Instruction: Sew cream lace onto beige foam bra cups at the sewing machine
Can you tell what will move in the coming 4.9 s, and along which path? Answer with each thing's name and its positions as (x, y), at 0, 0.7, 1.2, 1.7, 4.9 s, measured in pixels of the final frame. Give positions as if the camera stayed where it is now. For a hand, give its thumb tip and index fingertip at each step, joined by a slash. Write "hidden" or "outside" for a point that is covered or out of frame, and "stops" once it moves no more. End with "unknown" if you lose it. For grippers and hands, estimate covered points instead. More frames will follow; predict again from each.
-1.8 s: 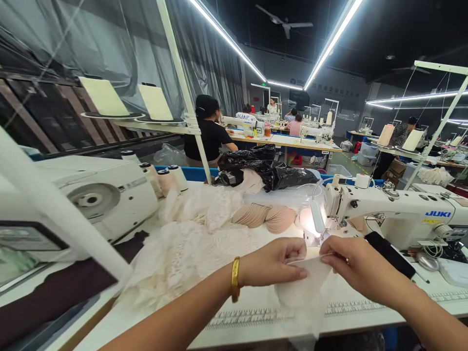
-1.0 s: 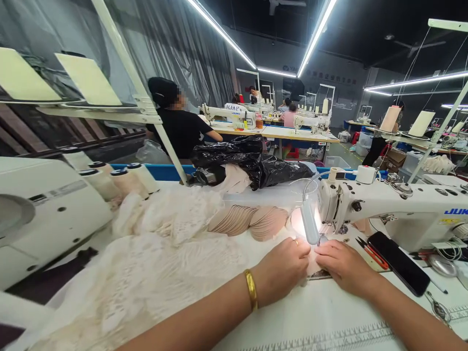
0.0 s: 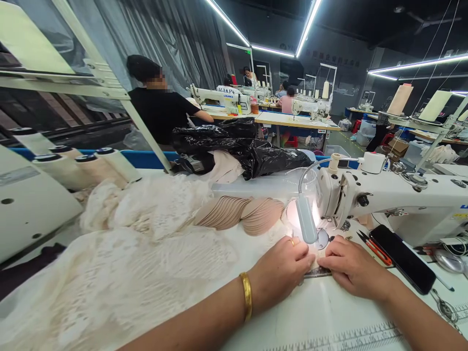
beige foam bra cup with cream lace: (314, 257) (315, 252) (314, 246) (305, 233) (315, 267)
left hand: (299, 264)/(302, 272) (305, 254)/(307, 262) (307, 246)/(307, 252) unknown
right hand: (336, 264)/(322, 272) (331, 256)/(318, 257) (330, 250)/(318, 250) (328, 252)/(319, 254) unknown

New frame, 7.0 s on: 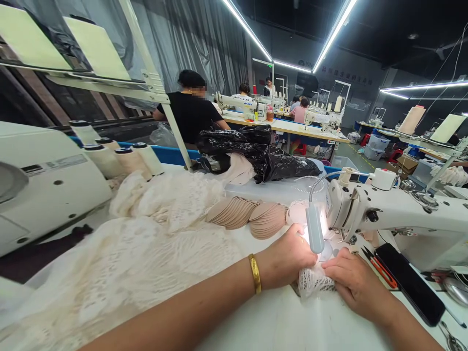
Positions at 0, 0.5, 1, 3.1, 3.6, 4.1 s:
beige foam bra cup with cream lace: (317, 270) (322, 266) stops
right hand: (337, 275)/(321, 279) (341, 262)/(330, 261) (342, 255)/(333, 253) (337, 258)/(328, 251) (339, 255)/(335, 253) (337, 268)/(330, 272)

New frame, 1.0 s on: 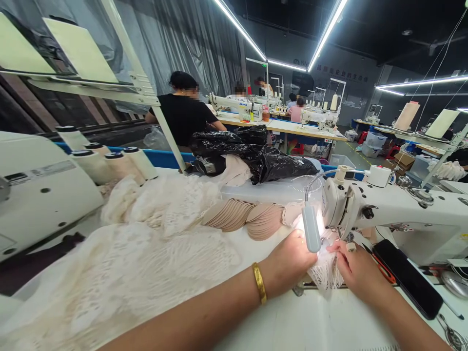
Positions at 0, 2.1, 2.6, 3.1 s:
right hand: (340, 253)/(331, 251) (335, 257)/(327, 250) (337, 254)/(334, 252) (335, 267)/(329, 271)

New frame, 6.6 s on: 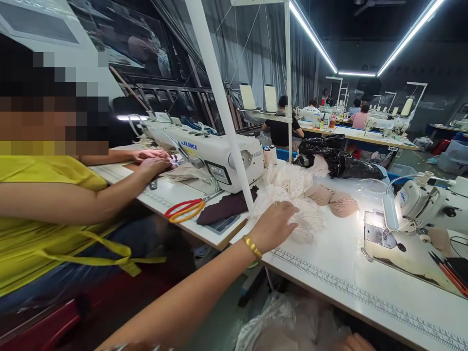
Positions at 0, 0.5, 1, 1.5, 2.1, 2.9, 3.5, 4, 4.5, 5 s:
cream lace piece: (301, 216) (349, 300) (389, 294) (385, 273) (364, 273) (368, 268) (374, 282) (360, 272) (354, 270) (357, 270)
orange thread snips: (449, 275) (449, 275) (449, 275) (432, 268) (395, 273) (419, 262) (429, 260) stops
pile of cream lace pieces: (285, 205) (285, 218) (290, 203) (279, 205) stops
left hand: (296, 227)/(301, 217) (353, 280)/(362, 278) (297, 181)/(308, 182) (362, 258)/(349, 280) (388, 274)/(384, 271) (341, 212)/(335, 208) (388, 272)/(372, 273) (366, 236)/(354, 237) (319, 192)/(316, 188) (322, 189)/(319, 186)

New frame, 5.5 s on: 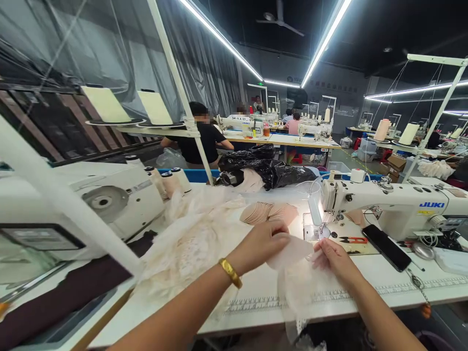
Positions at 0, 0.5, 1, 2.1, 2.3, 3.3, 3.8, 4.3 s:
cream lace piece: (306, 288) (308, 292) (296, 254) (315, 249) (316, 249) (319, 241) (318, 237) (313, 247)
beige foam bra cup: (290, 253) (296, 278) (296, 250) (314, 247) (314, 247) (319, 242) (318, 238) (316, 249)
left hand: (285, 238)/(284, 243) (308, 272)/(302, 259) (287, 262)/(277, 264) (309, 247)/(306, 256) (309, 248)/(306, 257) (316, 241)/(312, 245) (317, 237)/(314, 240) unknown
right hand: (322, 238)/(314, 252) (317, 255)/(317, 262) (310, 252)/(307, 260) (331, 248)/(319, 252) (331, 248)/(319, 252) (331, 244)/(322, 247) (330, 242)/(322, 243) (330, 234)/(328, 236)

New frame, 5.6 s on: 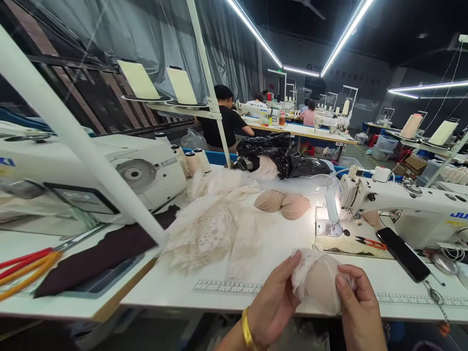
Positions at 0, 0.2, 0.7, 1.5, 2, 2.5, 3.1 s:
cream lace piece: (314, 278) (316, 281) (318, 279) (328, 277) (329, 266) (327, 267) (333, 261)
beige foam bra cup: (322, 285) (321, 290) (322, 283) (330, 280) (334, 270) (328, 241) (333, 241)
left hand: (308, 254)/(320, 255) (319, 267)/(323, 256) (317, 256)/(322, 254) (323, 251)/(329, 249) (336, 269)/(342, 270) (315, 263)/(316, 267) (322, 255)/(318, 258)
right hand: (337, 278)/(337, 268) (333, 289)/(335, 275) (332, 293)/(339, 272) (343, 284)/(351, 261) (340, 287)/(354, 247) (341, 237)/(334, 244) (344, 238)/(332, 239)

